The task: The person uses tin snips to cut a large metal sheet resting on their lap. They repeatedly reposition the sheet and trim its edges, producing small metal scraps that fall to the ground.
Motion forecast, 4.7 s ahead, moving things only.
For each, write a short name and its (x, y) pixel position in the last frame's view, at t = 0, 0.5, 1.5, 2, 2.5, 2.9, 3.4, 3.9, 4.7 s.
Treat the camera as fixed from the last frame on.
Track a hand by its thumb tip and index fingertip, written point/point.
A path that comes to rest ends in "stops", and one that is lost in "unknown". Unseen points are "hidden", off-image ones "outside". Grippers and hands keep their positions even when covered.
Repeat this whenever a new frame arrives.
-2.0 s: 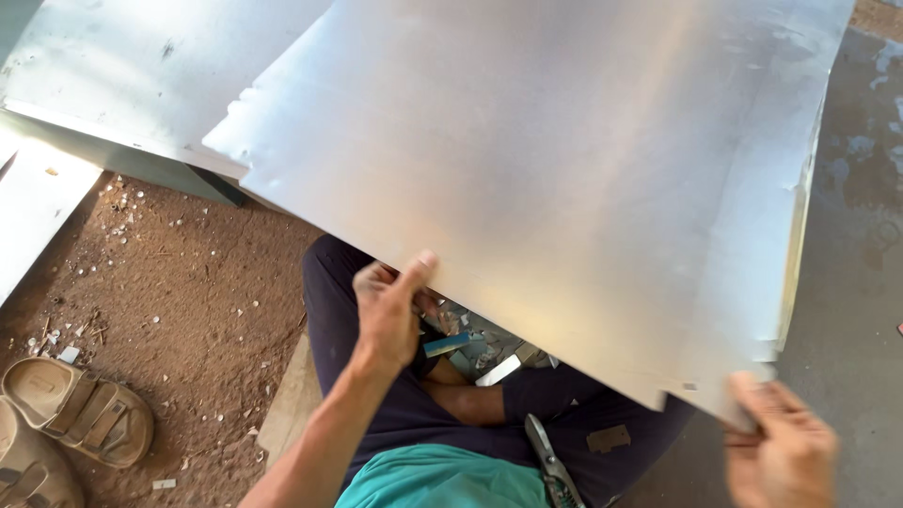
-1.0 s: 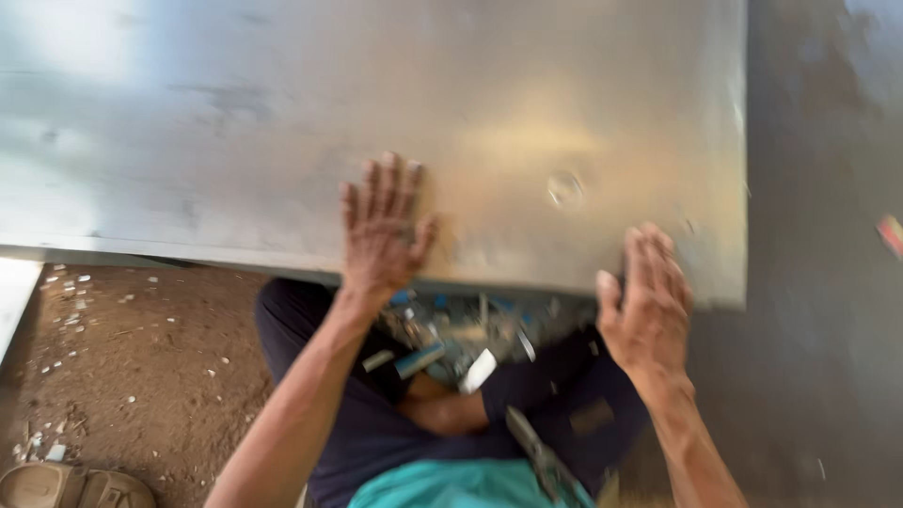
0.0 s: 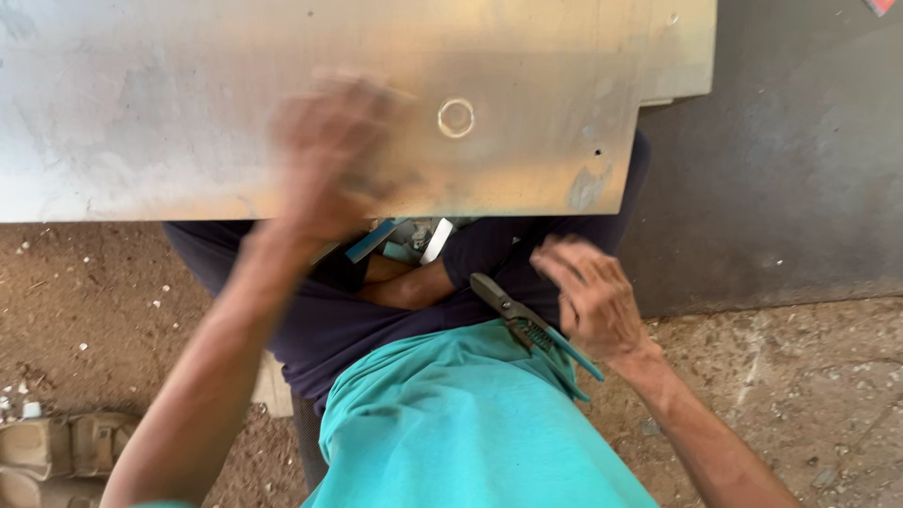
large metal sheet with ring mark and small holes: (296, 99) (375, 117) (383, 139) (374, 140) (385, 144) (344, 186) (292, 201) (279, 209) (393, 180)
tin snips with teal handles: (525, 319) (525, 319) (525, 319) (525, 319) (525, 319) (557, 315) (469, 243) (462, 237) (536, 285)
small dark notched metal template: (606, 243) (637, 222) (612, 227) (503, 240) (552, 263) stops
left hand: (418, 186)/(400, 95) (474, 198)/(563, 162) (501, 185)/(562, 157) (464, 231)/(556, 160) (541, 274)/(539, 258) (363, 254)/(365, 234) (338, 284)/(342, 267) (322, 277)/(318, 246) (496, 205)/(510, 205)
right hand: (552, 269)/(533, 249) (642, 241)/(651, 231) (614, 229)/(620, 219) (573, 223)/(572, 217) (571, 337)/(573, 286) (578, 351)/(573, 333) (518, 306)/(491, 292) (503, 279)/(493, 275) (517, 352)/(500, 315)

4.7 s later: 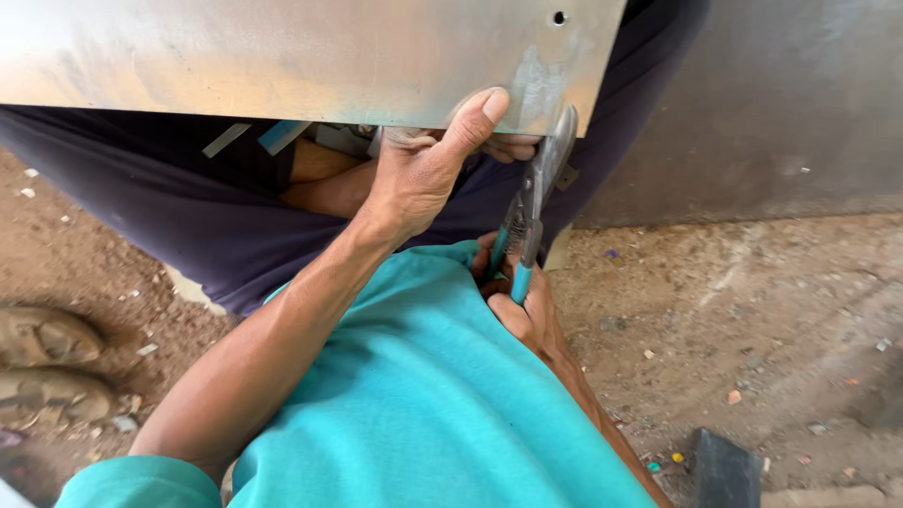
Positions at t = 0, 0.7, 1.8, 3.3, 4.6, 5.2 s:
large metal sheet with ring mark and small holes: (317, 56) (301, 73) (187, 20) outside (60, 91) (41, 94)
tin snips with teal handles: (532, 209) (494, 206) (566, 183) (596, 135) (347, 181) (336, 174)
left hand: (495, 109)/(516, 107) (446, 129)/(460, 121) (521, 231)/(522, 225) (618, 52)/(603, 50) (222, 181)/(167, 114) (225, 186)/(178, 109)
right hand: (498, 299)/(482, 248) (465, 279)/(454, 253) (560, 248)/(553, 244) (517, 213)/(505, 194) (439, 225)/(413, 201) (416, 203)/(422, 203)

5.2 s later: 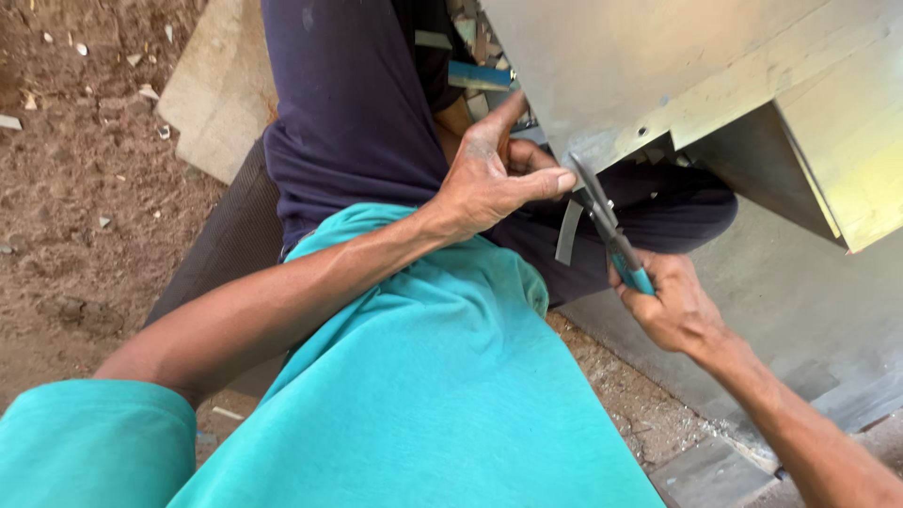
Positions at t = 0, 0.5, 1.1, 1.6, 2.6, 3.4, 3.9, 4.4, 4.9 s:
large metal sheet with ring mark and small holes: (621, 56) (661, 72) (731, 87) (725, 105) (683, 74) (690, 89) (653, 58) (735, 101) (619, 45)
tin snips with teal handles: (610, 229) (613, 253) (657, 306) (670, 299) (636, 278) (692, 270) (695, 263) (650, 309) (804, 387)
narrow metal offcut strip: (569, 231) (579, 250) stops
left hand: (566, 183)/(547, 83) (561, 172)/(568, 140) (722, 243)/(720, 240) (726, 247)/(716, 241) (676, 159)/(667, 161) (707, 184)/(691, 171) (707, 221)/(676, 228) (743, 247)/(734, 222) (464, 54)/(467, 23)
right hand: (626, 283)/(617, 281) (619, 317)/(614, 310) (594, 334)/(590, 306) (603, 333)/(599, 308) (602, 339)/(591, 306) (637, 322)/(627, 301) (608, 281)/(603, 275) (583, 342)/(575, 329) (794, 359)/(803, 345)

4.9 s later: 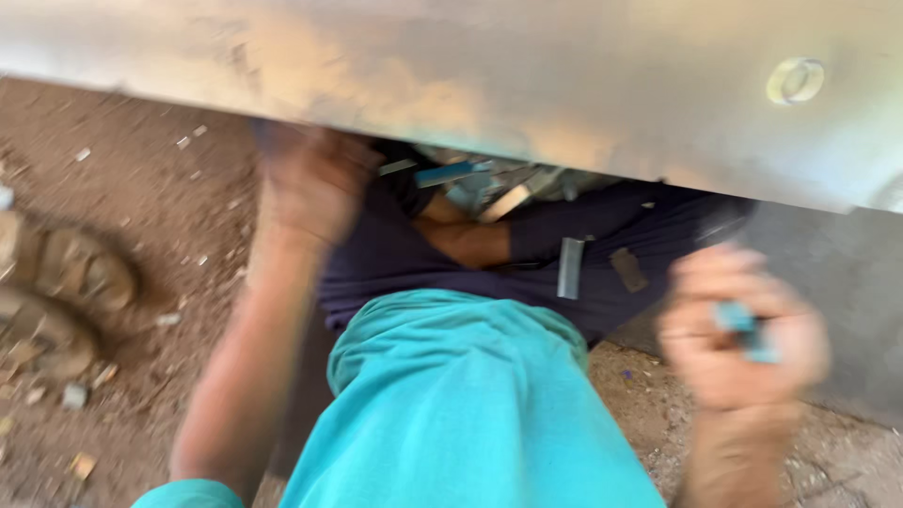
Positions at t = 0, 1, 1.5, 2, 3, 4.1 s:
large metal sheet with ring mark and small holes: (480, 78) (371, 62) (362, 69) (317, 96) (319, 41) (522, 49)
tin snips with teal handles: (734, 289) (526, 163) (545, 159) (535, 180) (545, 293) (545, 293)
narrow metal offcut strip: (570, 268) (570, 268) (570, 268) (570, 268) (546, 186) hidden
left hand: (347, 138)/(344, 118) (361, 96)/(372, 90) (369, 90)/(393, 87) (501, 113)/(507, 98) (176, 106)/(164, 101) (573, 201)/(561, 205)
right hand: (748, 269)/(752, 251) (526, 210)/(507, 195) (553, 202)/(544, 200) (486, 242)/(482, 237) (583, 203)/(586, 191) (716, 195)/(713, 185)

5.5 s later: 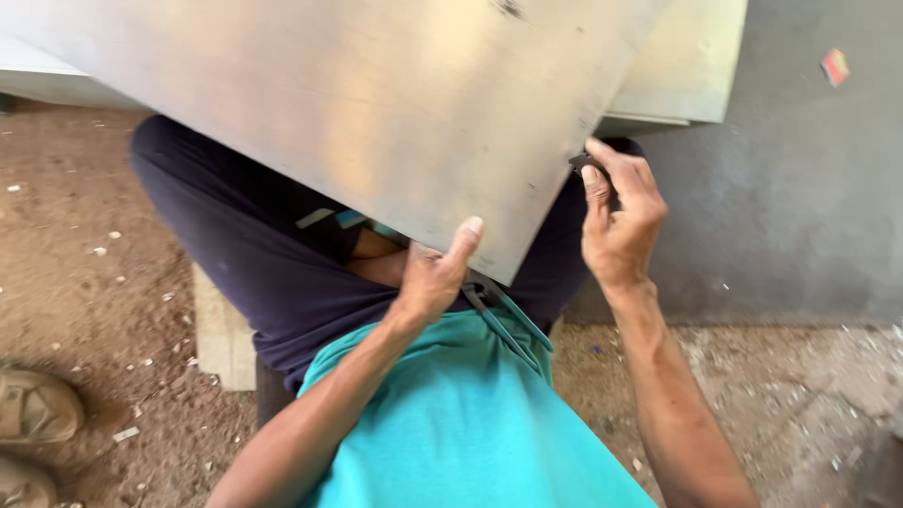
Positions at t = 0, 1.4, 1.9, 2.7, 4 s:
large metal sheet with ring mark and small holes: (374, 106) (500, 105) (569, 99) (555, 97) (336, 67)
tin snips with teal handles: (497, 310) (599, 331) (603, 281) (595, 274) (447, 211)
small dark notched metal template: (586, 164) (571, 232) stops
left hand: (471, 221)/(469, 217) (582, 173)/(575, 176) (645, 179)/(638, 181) (659, 161)/(648, 164) (325, 189)/(333, 186)
right hand: (589, 166)/(594, 150) (602, 346)/(593, 335) (625, 314)/(596, 289) (610, 310)/(593, 295) (461, 261)/(438, 249)

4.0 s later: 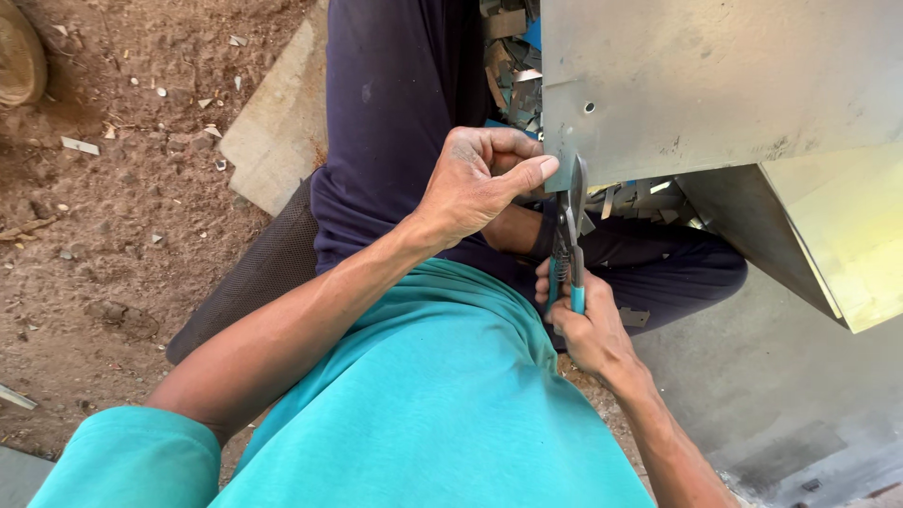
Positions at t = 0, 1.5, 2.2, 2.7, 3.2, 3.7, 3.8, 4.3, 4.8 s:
large metal sheet with ring mark and small holes: (705, 82) (698, 21) outside (640, 8) (696, 118) (774, 190) (783, 196) (714, 165) (678, 53)
tin snips with teal handles: (569, 243) (572, 287) (563, 193) (575, 176) (610, 298) (624, 312) (620, 310) (631, 302) (562, 255)
left hand: (550, 166)/(551, 163) (514, 112)/(526, 95) (462, 105)/(476, 58) (456, 69)/(455, 76) (647, 226)/(636, 224) (731, 287)/(723, 282) (732, 289)/(725, 283) (698, 274)/(690, 268) (539, 115)/(509, 61)
right hand: (561, 315)/(545, 279) (564, 337)/(562, 334) (578, 273)/(549, 236) (592, 246)/(583, 242) (569, 363)/(563, 321) (602, 360)/(603, 325) (599, 356)/(596, 328) (602, 326)/(600, 317) (562, 304)/(556, 301)

